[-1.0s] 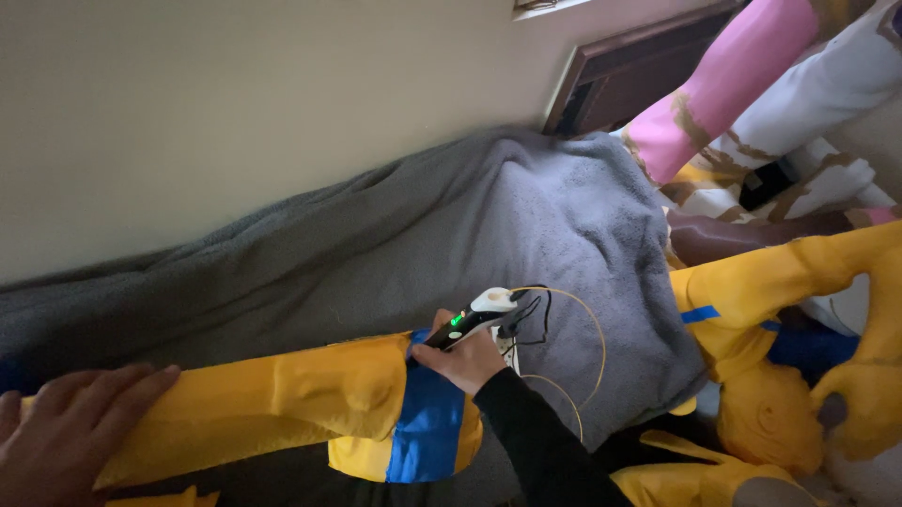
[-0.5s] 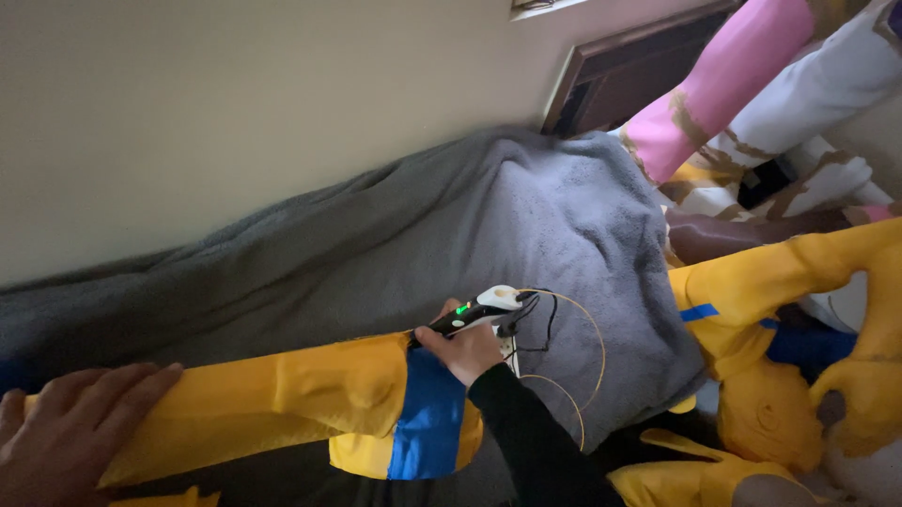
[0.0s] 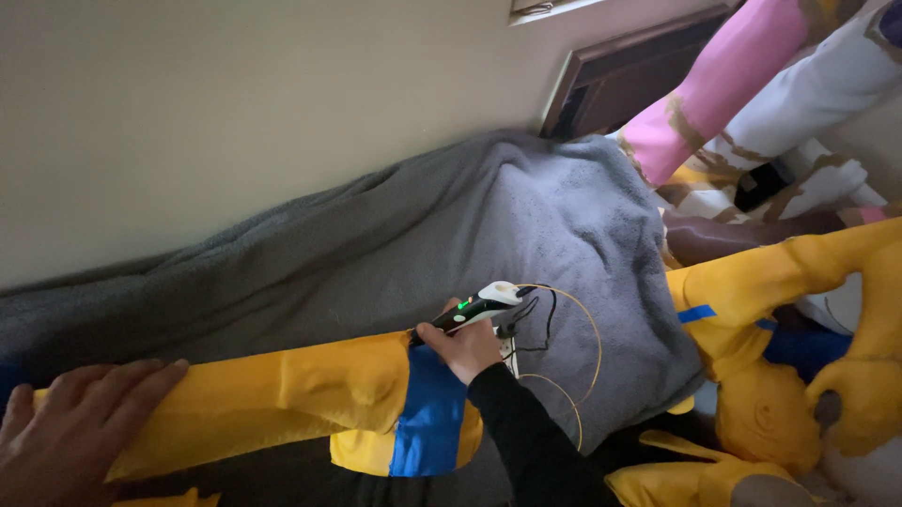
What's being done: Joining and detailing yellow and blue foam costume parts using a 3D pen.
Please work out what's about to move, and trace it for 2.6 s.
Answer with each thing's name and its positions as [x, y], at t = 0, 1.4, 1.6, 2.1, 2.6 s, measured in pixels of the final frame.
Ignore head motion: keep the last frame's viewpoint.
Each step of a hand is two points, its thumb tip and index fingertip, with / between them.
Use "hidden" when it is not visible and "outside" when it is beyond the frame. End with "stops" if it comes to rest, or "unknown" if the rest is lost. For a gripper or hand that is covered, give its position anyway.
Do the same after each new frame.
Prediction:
black and white 3D pen: [474, 307] [477, 317] [477, 316] [480, 321] [476, 328]
left hand: [137, 492]/[171, 372] [151, 484]/[162, 384] [144, 489]/[161, 388] [141, 485]/[163, 384] [136, 485]/[164, 381]
right hand: [420, 331]/[443, 334] [422, 335]/[441, 339] [422, 336]/[441, 340] [421, 339]/[440, 343] [417, 352]/[440, 350]

